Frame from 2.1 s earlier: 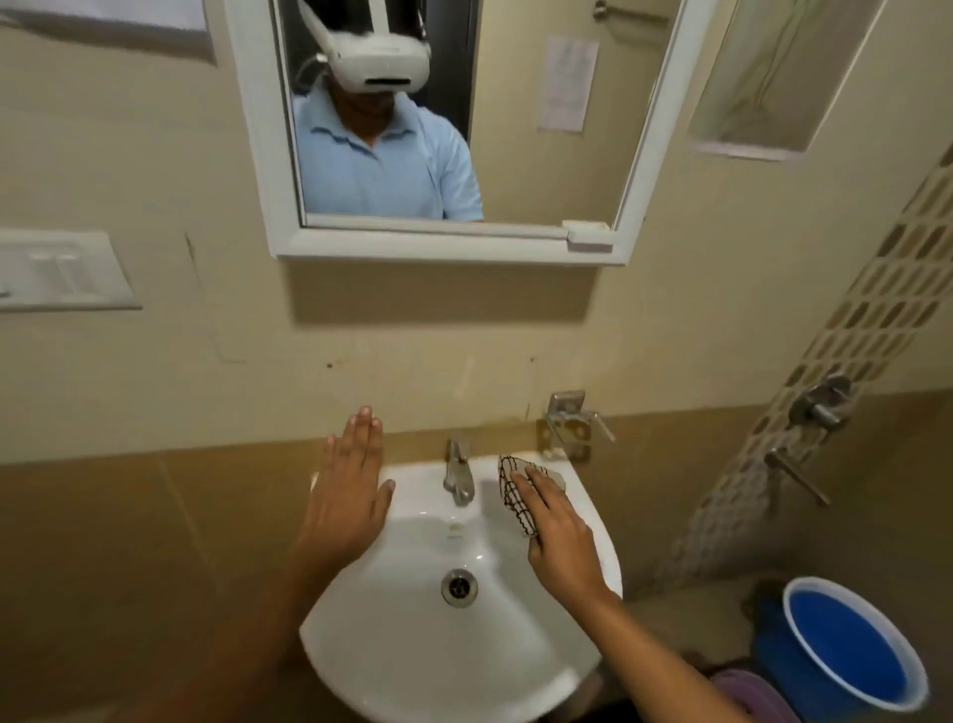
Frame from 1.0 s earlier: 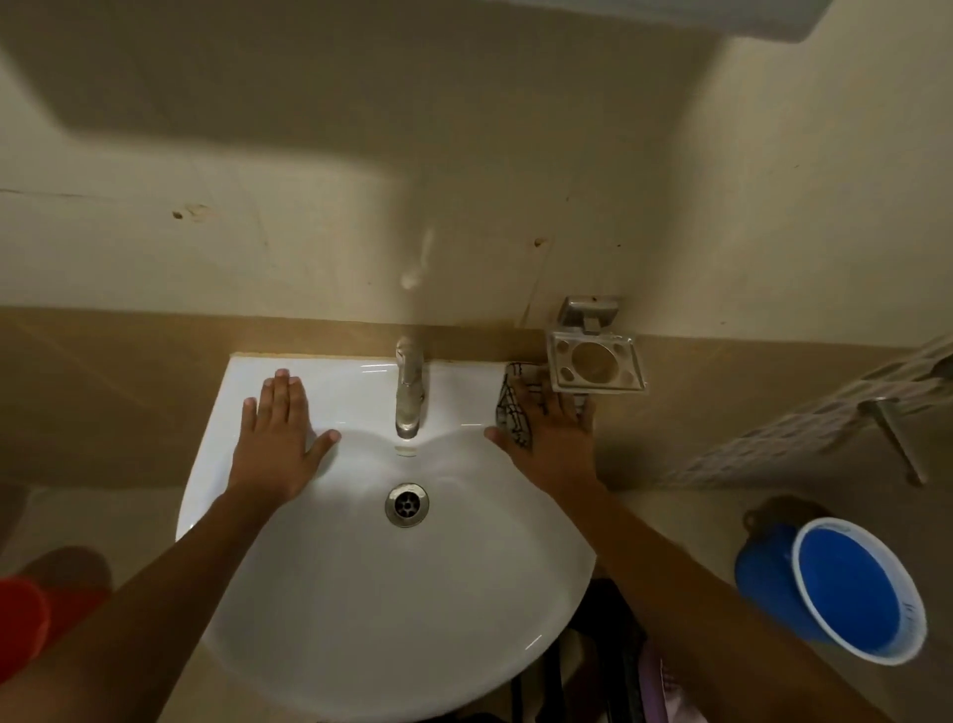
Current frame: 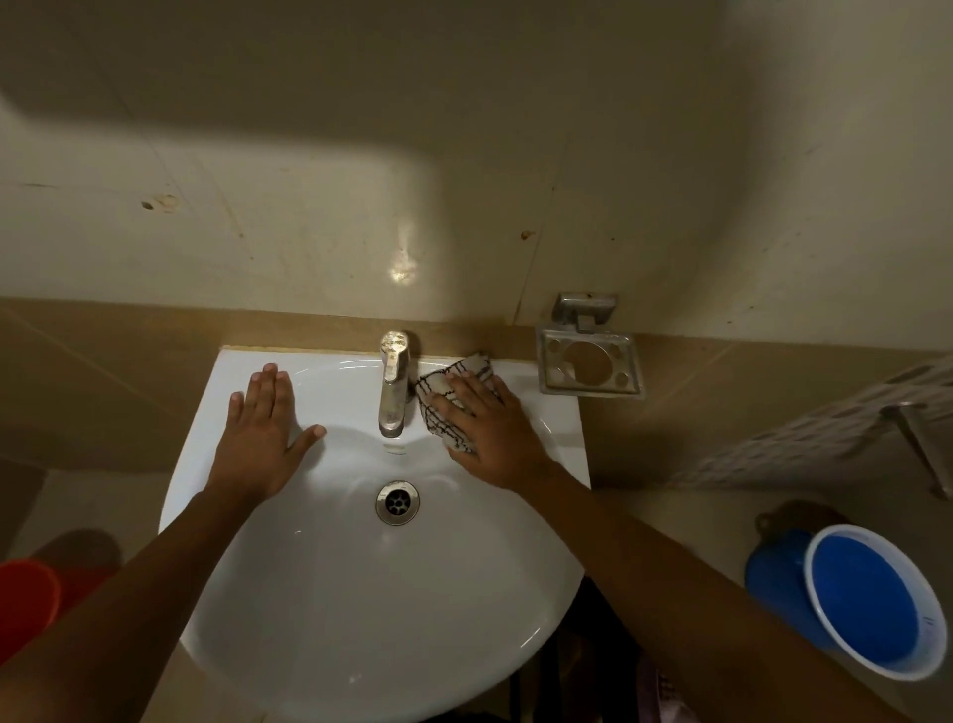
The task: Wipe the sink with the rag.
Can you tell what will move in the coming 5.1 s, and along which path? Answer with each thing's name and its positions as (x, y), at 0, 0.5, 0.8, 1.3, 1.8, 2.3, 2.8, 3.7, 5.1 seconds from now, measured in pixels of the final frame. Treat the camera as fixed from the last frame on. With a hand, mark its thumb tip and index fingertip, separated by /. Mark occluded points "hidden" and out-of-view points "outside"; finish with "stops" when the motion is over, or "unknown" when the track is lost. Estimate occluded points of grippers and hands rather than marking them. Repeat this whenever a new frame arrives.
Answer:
beige plaid rag: (451, 397) (518, 419) (454, 397) (360, 430) (343, 388) (257, 403) (251, 379) (180, 592) (321, 707)
left hand: (318, 425)/(280, 375) (316, 424)/(279, 373) (307, 425)/(278, 374) (257, 426)/(240, 370) (251, 432)/(243, 372) (215, 441)/(211, 386) (194, 457)/(192, 408) (122, 587)/(151, 588) (188, 645)/(195, 612)
right hand: (448, 444)/(436, 392) (494, 457)/(505, 408) (419, 425)/(432, 380) (341, 470)/(354, 419) (324, 415)/(348, 368) (220, 436)/(245, 385) (198, 393)/(235, 354) (162, 654)/(133, 582) outside/(334, 669)

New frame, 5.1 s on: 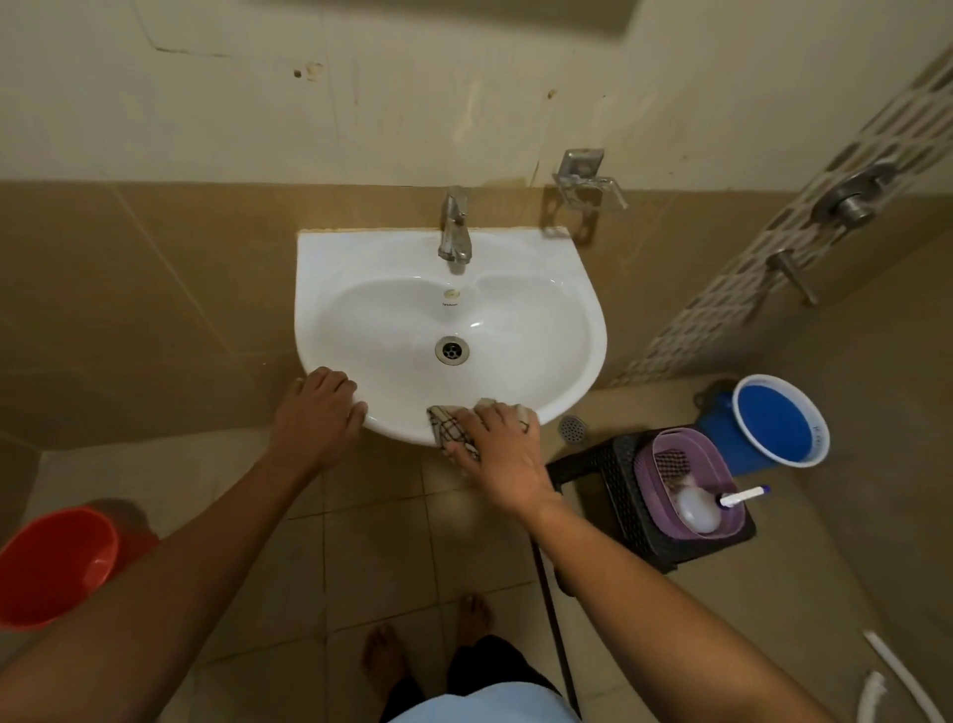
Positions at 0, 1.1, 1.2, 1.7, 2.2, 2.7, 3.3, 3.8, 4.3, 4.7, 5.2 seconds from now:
beige plaid rag: (462, 428) (544, 274) (518, 261) (540, 263) (503, 389) (377, 376) (503, 332) (371, 343) (523, 320) (436, 308) (412, 351)
left hand: (357, 404)/(347, 396) (330, 362)/(306, 311) (330, 360)/(306, 310) (335, 347)/(316, 293) (326, 344)/(321, 293) (324, 345)/(321, 295) (325, 343)/(322, 292) stops
right hand: (453, 437)/(460, 413) (546, 276)/(542, 256) (512, 276)/(514, 250) (537, 293)/(530, 255) (495, 402)/(491, 377) (377, 392)/(371, 365) (506, 353)/(494, 323) (366, 363)/(363, 333) (531, 320)/(532, 323) (472, 308)/(441, 310) (430, 372)/(411, 350)

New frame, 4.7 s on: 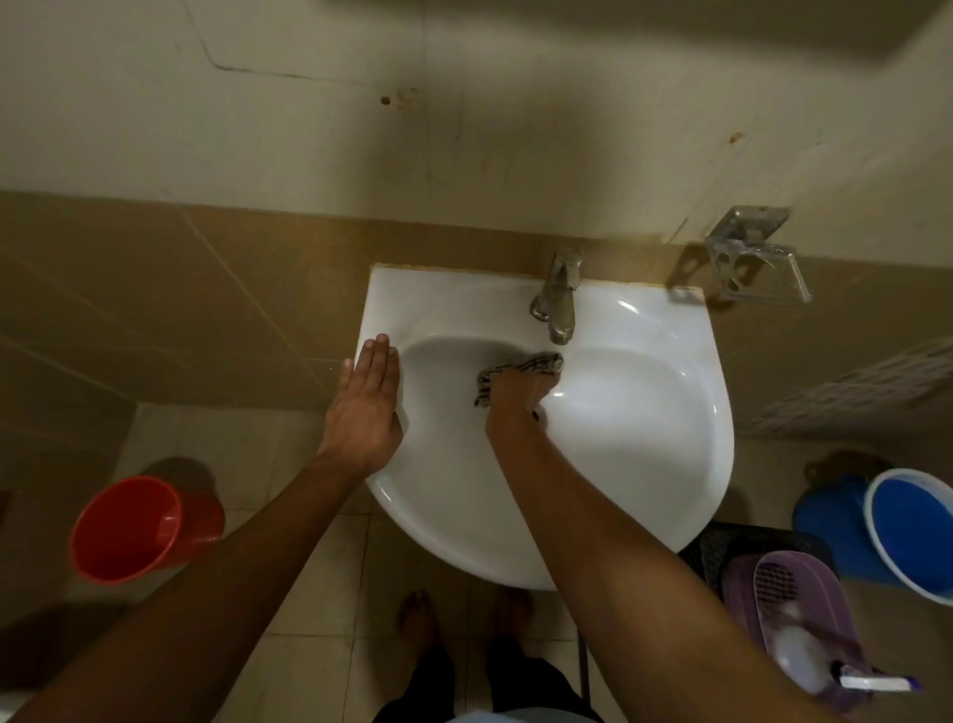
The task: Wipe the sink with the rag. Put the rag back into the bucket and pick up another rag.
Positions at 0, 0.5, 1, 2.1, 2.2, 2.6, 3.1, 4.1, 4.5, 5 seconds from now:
beige plaid rag: (517, 376) (480, 420) (519, 474) (660, 516) (693, 525) (824, 582) (891, 565) (926, 629) (886, 667) (835, 653)
dark brown checkered rag: (774, 586) (774, 586) (774, 586) (774, 586) (774, 586) (774, 586) (774, 586) (774, 586) (774, 586) (793, 592)
left hand: (384, 406)/(386, 346) (384, 406)/(385, 345) (384, 404)/(386, 347) (612, 468)/(641, 469) (649, 482)/(674, 472) (814, 586)/(801, 534) (847, 552)/(891, 515) (925, 658)/(918, 623) (873, 597)/(871, 603) (804, 595)/(794, 574)
right hand: (561, 389)/(522, 374) (497, 451)/(480, 417) (521, 498)/(517, 473) (700, 486)/(655, 463) (732, 505)/(706, 479) (879, 547)/(839, 522) (913, 591)/(931, 535) (948, 642)/(943, 629) (914, 684)/(911, 667) (856, 671)/(857, 663)

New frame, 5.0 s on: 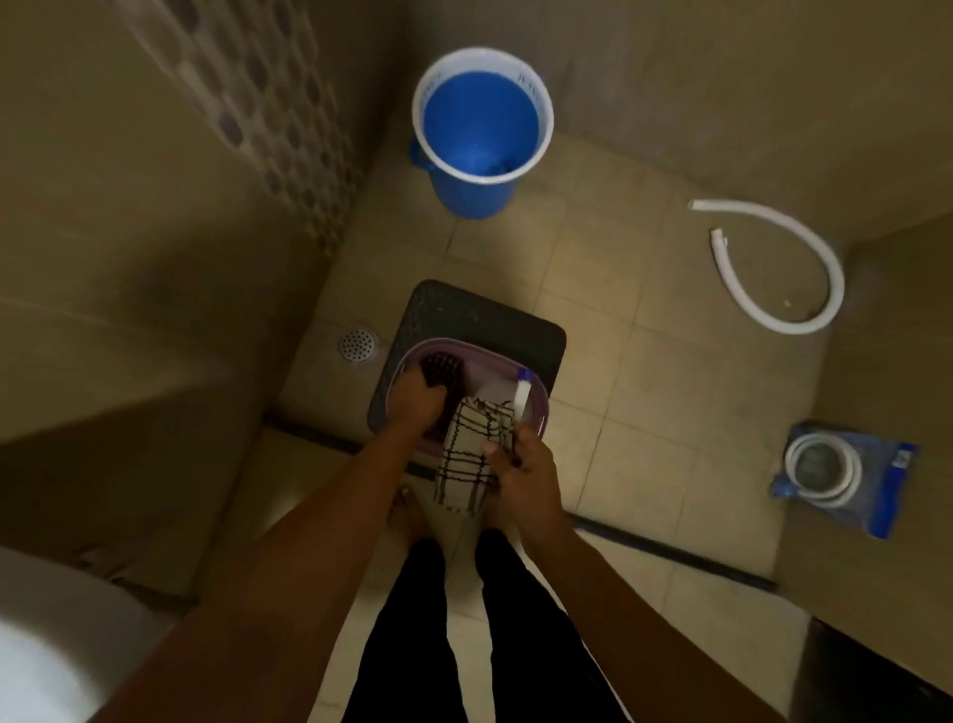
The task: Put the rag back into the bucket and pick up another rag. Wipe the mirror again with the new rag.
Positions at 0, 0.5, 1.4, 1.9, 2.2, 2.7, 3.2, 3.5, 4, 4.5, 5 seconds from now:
beige plaid rag: (472, 452) (474, 458) (446, 418) (440, 395) (432, 390) (431, 391) (438, 402) stops
dark brown checkered rag: (444, 379) (447, 376) (364, 390) (369, 397) (371, 402) (374, 406) (391, 409) (393, 423) (316, 489) outside outside
left hand: (440, 387)/(427, 369) (440, 392)/(429, 379) (367, 387)/(350, 363) (367, 396)/(362, 376) (368, 400)/(362, 380) (373, 402)/(366, 385) (379, 407)/(379, 381) (375, 421)/(388, 395) (258, 470)/(323, 447) outside outside
right hand: (492, 445)/(492, 424) (493, 452)/(497, 432) (465, 415)/(467, 387) (448, 383)/(451, 377) (437, 387)/(439, 382) (437, 401)/(461, 371) (424, 393)/(404, 398) (414, 426)/(405, 425) (328, 483)/(316, 471) (146, 683)/(158, 613) outside

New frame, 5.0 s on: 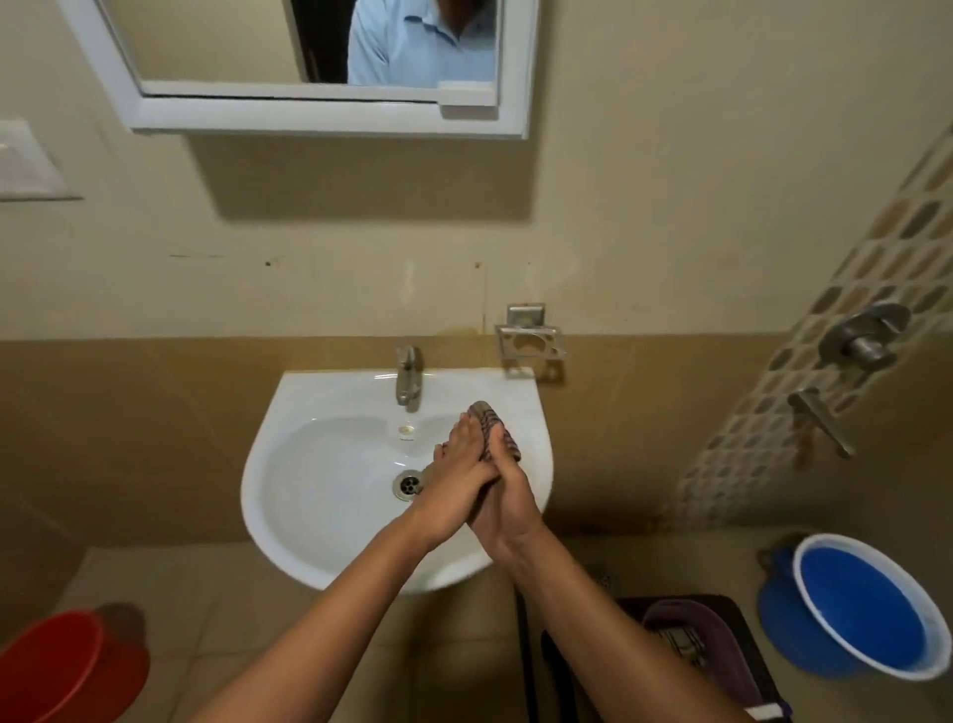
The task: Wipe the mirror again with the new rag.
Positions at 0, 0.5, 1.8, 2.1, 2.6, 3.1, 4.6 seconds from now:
dark brown checkered rag: (490, 434) (376, 394) outside outside outside outside outside
left hand: (491, 451)/(481, 413) (318, 367)/(328, 315) outside outside outside outside outside
right hand: (499, 428)/(466, 424) (386, 372)/(369, 373) outside outside outside unknown

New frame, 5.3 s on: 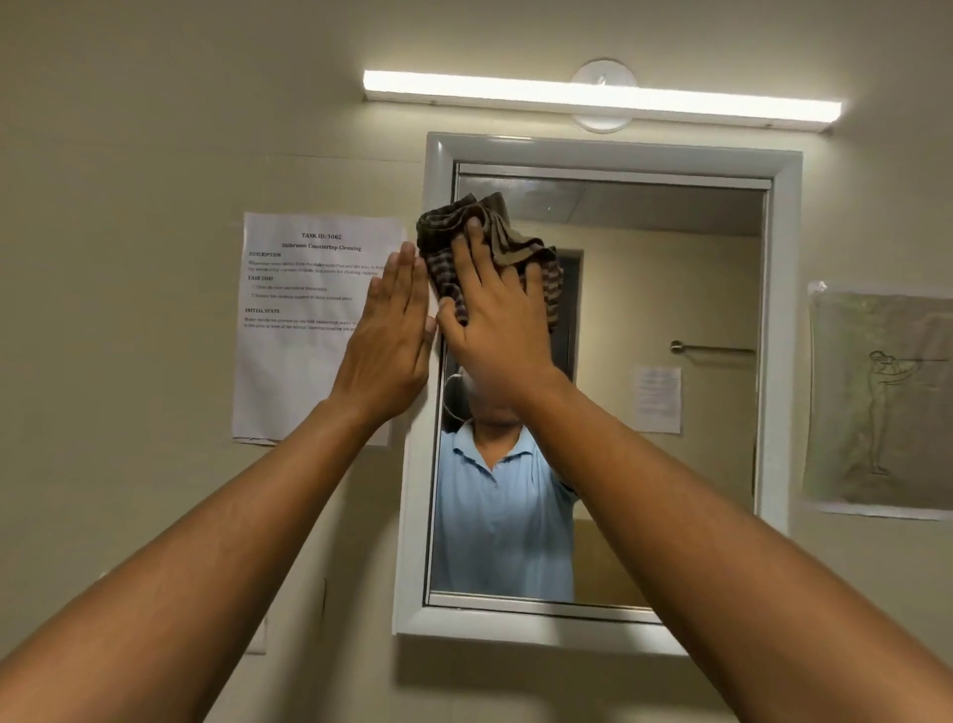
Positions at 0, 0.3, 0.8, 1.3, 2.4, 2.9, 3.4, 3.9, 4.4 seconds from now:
dark brown checkered rag: (485, 259) (489, 359) (672, 274) (721, 403) (479, 419) (627, 402) (721, 461) (515, 438) (477, 536)
left hand: (427, 318)/(415, 258) (426, 342)/(412, 277) (415, 358)/(430, 285) (415, 362)/(426, 291) (407, 426)/(409, 365) (417, 444)/(420, 378) (412, 448)/(416, 382) (421, 455)/(418, 393) (403, 517)/(404, 447)
right hand: (444, 301)/(464, 237) (455, 409)/(461, 344) (630, 314)/(643, 252) (659, 413)/(708, 367) (439, 471)/(456, 398) (591, 448)/(599, 378) (661, 473)/(714, 419) (455, 468)/(498, 404) (431, 588)/(451, 508)

